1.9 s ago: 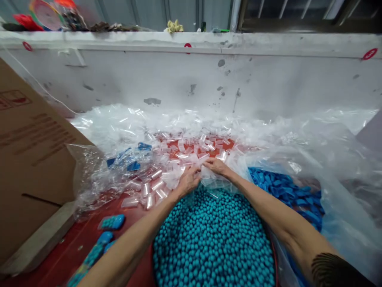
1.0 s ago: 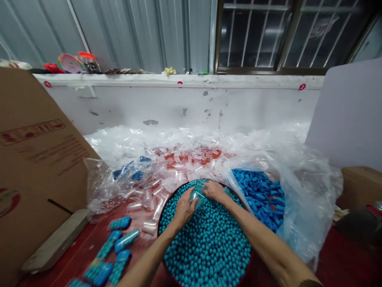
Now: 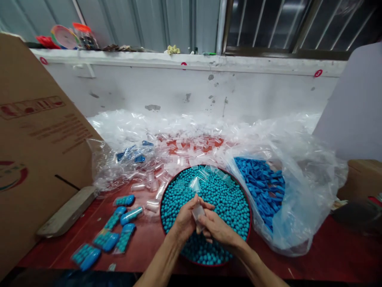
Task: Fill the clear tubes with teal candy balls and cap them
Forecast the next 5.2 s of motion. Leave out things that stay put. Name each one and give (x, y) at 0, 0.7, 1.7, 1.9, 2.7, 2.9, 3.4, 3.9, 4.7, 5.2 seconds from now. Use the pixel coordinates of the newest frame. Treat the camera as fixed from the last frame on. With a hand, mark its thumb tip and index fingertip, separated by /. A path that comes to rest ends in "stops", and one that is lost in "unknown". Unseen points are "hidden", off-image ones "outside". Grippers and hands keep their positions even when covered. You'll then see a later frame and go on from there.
bunch of clear tubes: (199, 215) (200, 207) (196, 209) (200, 212) (195, 208) (198, 209) (198, 211) (207, 211) (208, 210) (209, 215)
left hand: (199, 195)/(202, 205) (194, 211)/(189, 207) (196, 220)/(197, 212) (196, 224)/(198, 209) (197, 205)/(196, 200) (201, 207)/(197, 201) (203, 220)/(201, 208) (209, 224)/(204, 194) (207, 223)/(206, 196) (209, 231)/(210, 202)
right hand: (196, 215)/(196, 221) (206, 210)/(206, 204) (200, 208)/(195, 209) (206, 206)/(197, 210) (206, 209)/(206, 206) (204, 202)/(201, 202) (202, 192)/(199, 181) (210, 202)/(203, 205) (211, 201)/(203, 200) (229, 185)/(226, 185)

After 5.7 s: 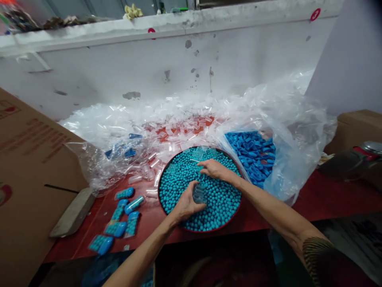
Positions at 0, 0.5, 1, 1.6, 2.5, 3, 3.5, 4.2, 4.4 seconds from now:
bunch of clear tubes: (199, 195) (199, 193) (203, 194) (182, 185) (188, 185) (195, 180) (197, 182) (199, 185) (199, 186)
right hand: (201, 171)/(197, 168) (201, 180)/(193, 177) (193, 182)/(193, 170) (196, 214)/(192, 211) (220, 154)/(215, 158) unknown

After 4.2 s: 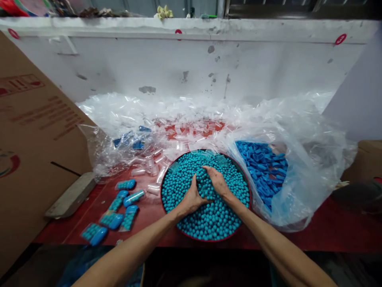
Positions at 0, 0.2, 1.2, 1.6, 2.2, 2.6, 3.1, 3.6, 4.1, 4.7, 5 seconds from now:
handful of blue caps: hidden hidden hidden (268, 173) (251, 178) (234, 182) (221, 178) stops
blue cap: hidden hidden hidden hidden hidden hidden hidden (223, 190) (217, 184) (213, 189) (213, 192)
left hand: (212, 201)/(195, 173) (209, 202)/(195, 176) (200, 195)/(200, 191) (196, 197)/(200, 191) (196, 197)/(199, 192) (194, 196)/(197, 186) (206, 199)/(207, 192) (202, 199)/(202, 193) (197, 194)/(198, 192) (201, 201)/(202, 198) (202, 202)/(203, 198)
right hand: (209, 169)/(203, 167) (217, 168)/(215, 167) (198, 182)/(195, 174) (258, 164)/(259, 166) unknown

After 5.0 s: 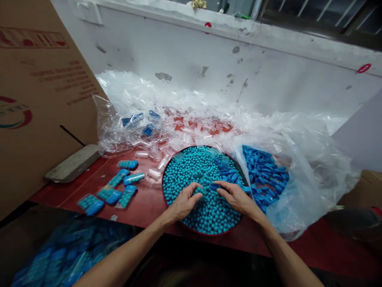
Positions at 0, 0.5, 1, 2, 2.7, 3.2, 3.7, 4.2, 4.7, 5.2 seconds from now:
clear tube of teal candy: (200, 191) (200, 192) (199, 192) (195, 194) (202, 201) (191, 208) (142, 188) stops
clear tube of teal candy: hidden hidden hidden hidden hidden hidden hidden (201, 184) (201, 186) (195, 191)
blue cap: (215, 187) (215, 189) (203, 186) (198, 189) (201, 190) (191, 193) (144, 181) stops
left hand: (202, 194)/(203, 191) (202, 193)/(202, 192) (202, 193)/(201, 180) (201, 194)/(201, 185) (207, 195)/(206, 184) (193, 194)/(193, 189) (173, 186)/(174, 180) (199, 189)/(200, 186) (203, 186)/(200, 184) (201, 186)/(199, 188)
right hand: (217, 191)/(210, 185) (222, 192)/(213, 187) (211, 190)/(204, 186) (207, 196)/(200, 192) (195, 213)/(202, 181) (192, 220)/(197, 187) (212, 196)/(210, 188) (225, 187)/(219, 182) (224, 181)/(223, 183) (235, 175)/(232, 175)

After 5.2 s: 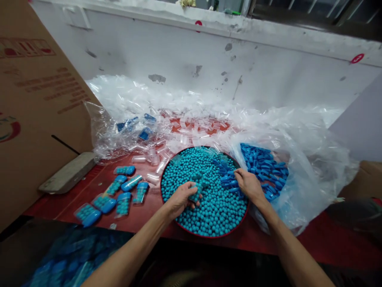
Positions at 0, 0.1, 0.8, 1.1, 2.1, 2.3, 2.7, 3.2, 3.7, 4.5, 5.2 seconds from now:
clear tube of teal candy: (195, 194) (195, 195) (197, 196) (196, 196) (199, 197) (199, 196) (198, 196) (198, 195) (199, 195) (197, 199) (204, 206)
blue cap: hidden hidden (219, 175) (217, 189) (218, 189) (218, 194) (216, 187) (216, 189) (203, 190) (199, 192) (204, 193)
left hand: (201, 188)/(198, 190) (201, 188)/(198, 192) (204, 196)/(203, 189) (204, 193)/(202, 189) (204, 199)/(203, 192) (204, 195)/(203, 190) (204, 194)/(203, 190) (204, 196)/(204, 189) (204, 195)/(204, 185) (203, 193)/(202, 189) (209, 197)/(210, 192)
right hand: (235, 174)/(232, 174) (238, 171)/(236, 170) (219, 174)/(219, 171) (223, 187)/(221, 185) (223, 190)/(219, 180) (223, 198)/(219, 192) (220, 190)/(217, 187) (220, 191)/(221, 197) (213, 196)/(205, 188) (212, 195)/(209, 186) (199, 214)/(202, 187)

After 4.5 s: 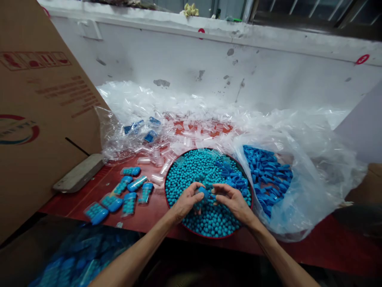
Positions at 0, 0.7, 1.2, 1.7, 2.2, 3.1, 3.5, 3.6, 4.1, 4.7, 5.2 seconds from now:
clear tube of teal candy: (201, 199) (207, 206) (197, 207) (192, 212) (134, 190) (140, 193) stops
clear tube of teal candy: hidden hidden hidden hidden hidden (205, 186) (204, 186) (205, 187) (204, 189) (204, 196) (206, 200)
blue cap: (202, 192) (207, 193) (195, 195) (191, 198) (138, 185) (143, 186) stops
blue cap: hidden hidden hidden hidden (232, 182) (212, 185) (213, 179) (213, 185) (207, 183) (205, 191) (209, 194)
left hand: (206, 193)/(206, 189) (212, 197)/(213, 192) (202, 197)/(201, 192) (198, 200)/(197, 195) (139, 184)/(137, 175) (206, 189)/(206, 185) (206, 187)/(208, 184) (205, 187)/(207, 184) (209, 187)/(208, 182) (208, 192)/(209, 187) (210, 196)/(210, 190)
right hand: (215, 195)/(212, 186) (202, 214)/(205, 187) (196, 221)/(202, 186) (186, 225)/(190, 191) (233, 183)/(233, 180) (219, 187)/(215, 181) (219, 184)/(213, 177) (217, 188)/(211, 181) (215, 190)/(208, 183) (215, 195)/(208, 193) (219, 191)/(219, 185)

